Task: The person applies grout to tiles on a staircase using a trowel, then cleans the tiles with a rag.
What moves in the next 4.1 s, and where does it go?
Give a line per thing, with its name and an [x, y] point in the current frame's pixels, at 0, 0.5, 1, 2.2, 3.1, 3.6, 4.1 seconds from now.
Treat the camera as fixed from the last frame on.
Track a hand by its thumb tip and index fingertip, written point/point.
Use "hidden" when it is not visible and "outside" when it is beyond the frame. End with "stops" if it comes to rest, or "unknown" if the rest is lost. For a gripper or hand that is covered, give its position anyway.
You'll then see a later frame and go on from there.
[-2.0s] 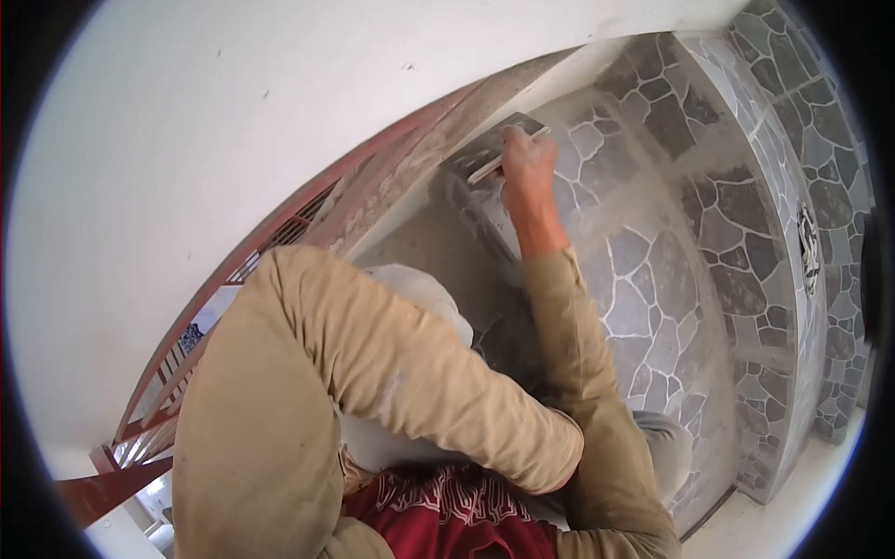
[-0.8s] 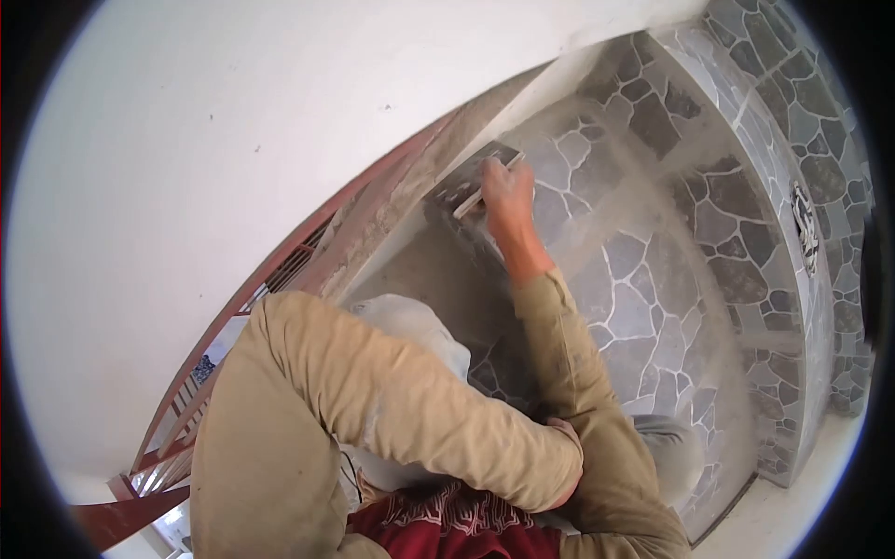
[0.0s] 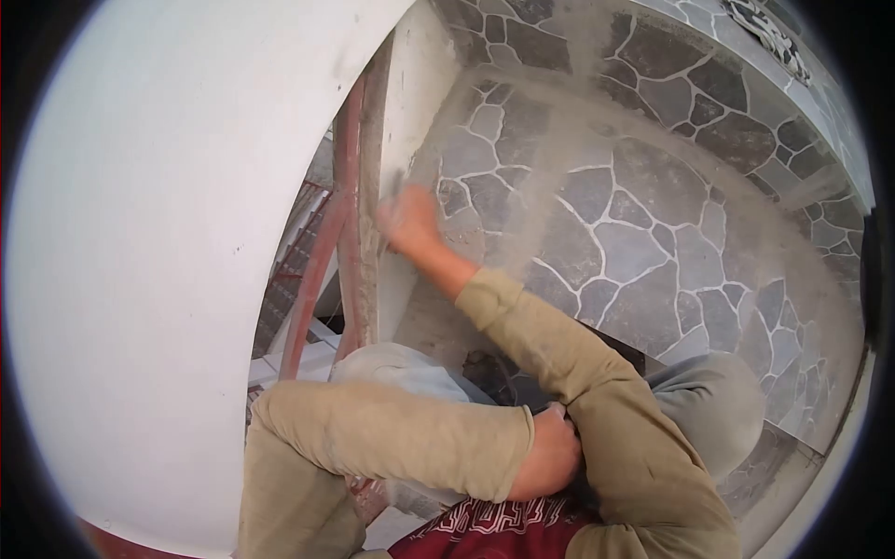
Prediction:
metal trowel with wooden handle: [393, 207] [409, 208] [408, 192] [428, 145] [422, 159] [418, 148] [427, 142]
left hand: [550, 468]/[549, 459] [556, 453]/[551, 444] [553, 454]/[556, 441] [567, 461]/[581, 443] [549, 455]/[564, 438] [558, 457]/[568, 441] [553, 450]/[564, 440]
right hand: [389, 200]/[398, 208] [397, 183]/[406, 191] [405, 181]/[411, 192] [419, 132]/[429, 142] [418, 147]/[427, 156] [417, 142]/[424, 152] [421, 132]/[433, 142]

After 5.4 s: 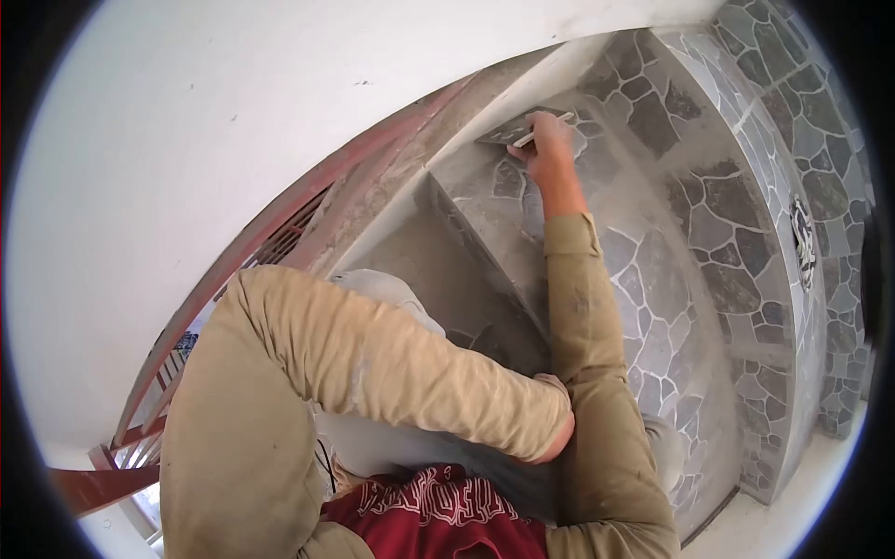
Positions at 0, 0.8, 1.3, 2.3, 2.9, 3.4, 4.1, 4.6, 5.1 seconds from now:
metal trowel with wooden handle: [526, 130] [490, 142] [552, 116] [547, 119] [566, 126] [553, 118] [550, 104] [547, 107] [565, 110]
left hand: [510, 445]/[513, 440] [497, 463]/[506, 452] [511, 450]/[515, 439] [523, 444]/[524, 436] [572, 141]/[572, 124] [528, 78]/[503, 32] [531, 80]/[510, 26] [524, 80]/[498, 30] [524, 73]/[491, 35]
right hand: [531, 111]/[529, 113] [496, 132]/[495, 148] [553, 101]/[553, 108] [549, 108]/[549, 115] [577, 116]/[570, 121] [561, 104]/[557, 114] [556, 84]/[556, 95] [554, 80]/[556, 90] [576, 101]/[569, 107]

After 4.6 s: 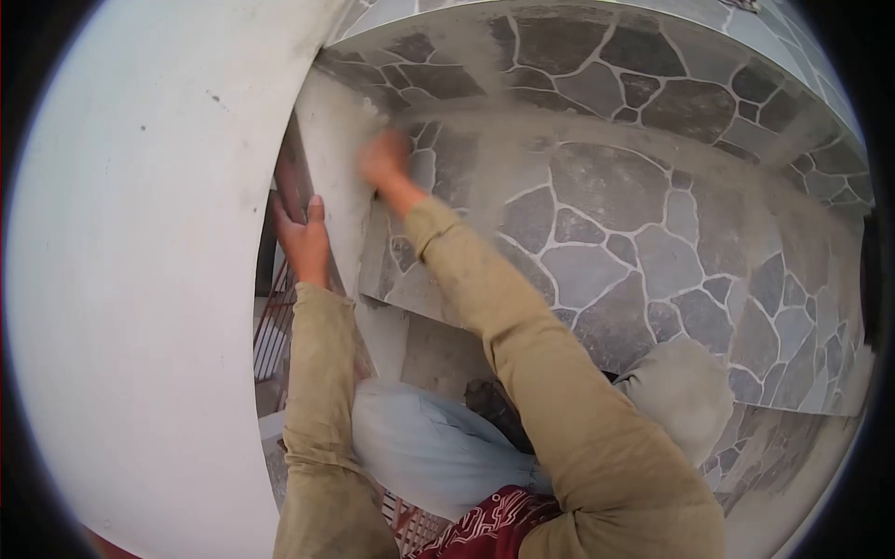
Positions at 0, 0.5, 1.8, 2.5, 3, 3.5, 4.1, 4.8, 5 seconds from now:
metal trowel with wooden handle: [380, 165] [391, 152] [393, 145] [394, 144] [412, 112] [387, 134] [379, 163] [395, 174] [405, 262]
left hand: [318, 200]/[276, 191] [313, 197]/[280, 196] [307, 202]/[299, 205] [309, 201]/[300, 206] [312, 200]/[305, 202] [310, 199]/[307, 200] [315, 200]/[303, 197] [317, 204]/[294, 196] [319, 204]/[292, 199]
right hand: [357, 148]/[373, 145] [386, 140]/[394, 144] [381, 132]/[388, 127] [382, 132]/[390, 126] [395, 116]/[396, 109] [384, 134]/[382, 128] [371, 166]/[378, 161] [381, 187]/[388, 185] [404, 254]/[409, 252]

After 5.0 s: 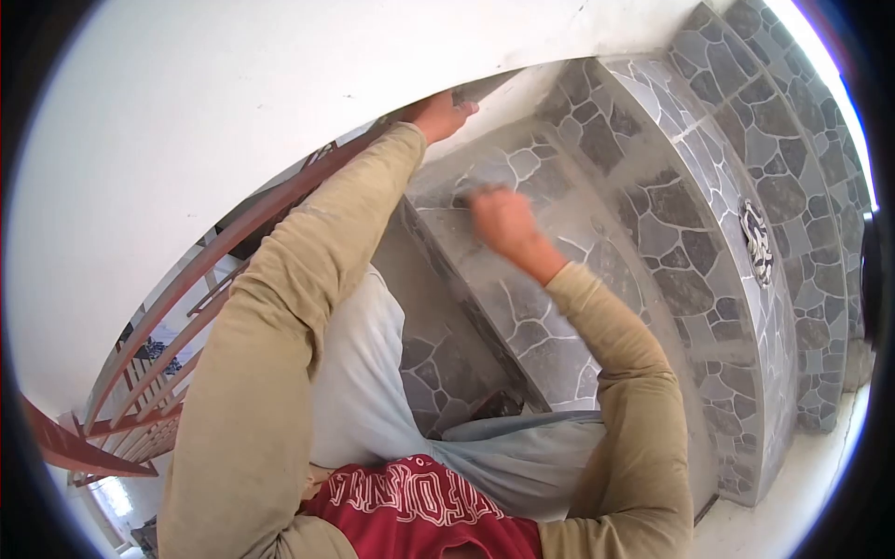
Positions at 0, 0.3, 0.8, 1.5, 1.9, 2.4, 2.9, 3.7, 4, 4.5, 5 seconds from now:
metal trowel with wooden handle: [478, 204] [549, 183] [442, 208] [534, 169] [544, 161] [550, 152] [544, 146] [538, 149] [553, 135] [560, 145] [563, 153]
right hand: [487, 200]/[487, 202] [544, 174]/[548, 171] [458, 186]/[467, 178] [540, 154]/[539, 157] [552, 155]/[552, 154] [562, 153]/[562, 151] [548, 147]/[548, 150] [548, 142]/[550, 145] [557, 137]/[559, 135] [562, 144]/[563, 143] [559, 143]/[561, 143]

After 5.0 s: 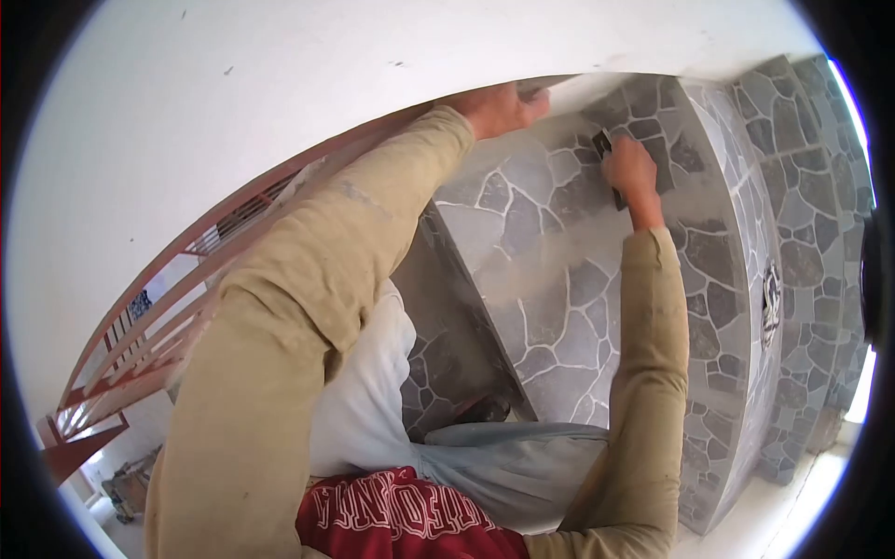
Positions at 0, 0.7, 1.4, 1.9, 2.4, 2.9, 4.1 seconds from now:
metal trowel with wooden handle: [610, 166] [588, 153] [608, 169] [608, 175] [612, 170] [609, 171] [611, 182]
left hand: [547, 101]/[517, 60] [544, 98]/[522, 53] [548, 99]/[517, 49] [545, 96]/[511, 37] stops
right hand: [609, 154]/[611, 154] [588, 152]/[588, 154] [611, 164]/[611, 159] [614, 169]/[614, 163] [607, 170]/[613, 164] [607, 166]/[611, 161] [609, 175]/[611, 173]

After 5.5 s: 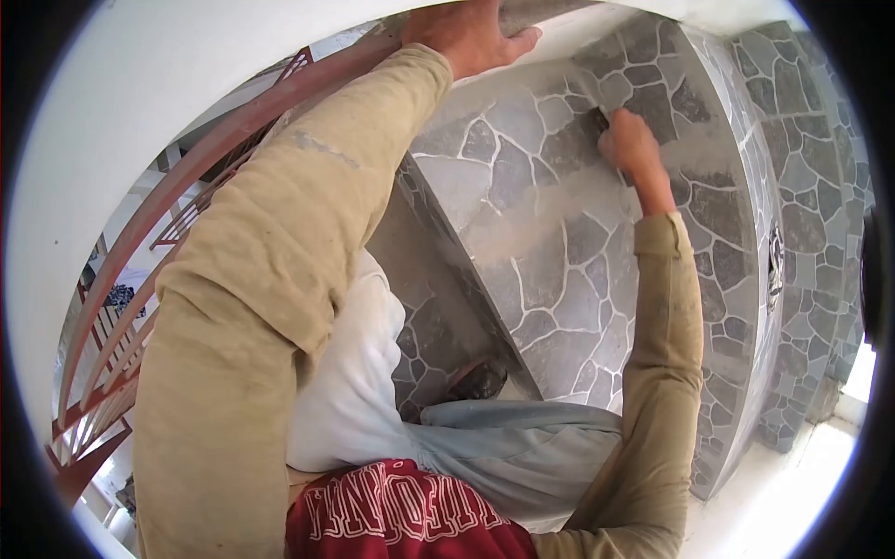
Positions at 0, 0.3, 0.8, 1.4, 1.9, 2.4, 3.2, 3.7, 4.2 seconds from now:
metal trowel with wooden handle: [606, 138] [620, 141] [543, 117] [570, 112] [647, 83] [582, 90] [586, 108] [550, 98] [550, 91]
right hand: [611, 132]/[616, 124] [612, 137]/[617, 129] [568, 112]/[568, 109] [579, 105]/[578, 108] [653, 88]/[650, 79] [592, 93]/[591, 88] [584, 92]/[586, 84] [568, 90]/[578, 97] [569, 84]/[571, 94]

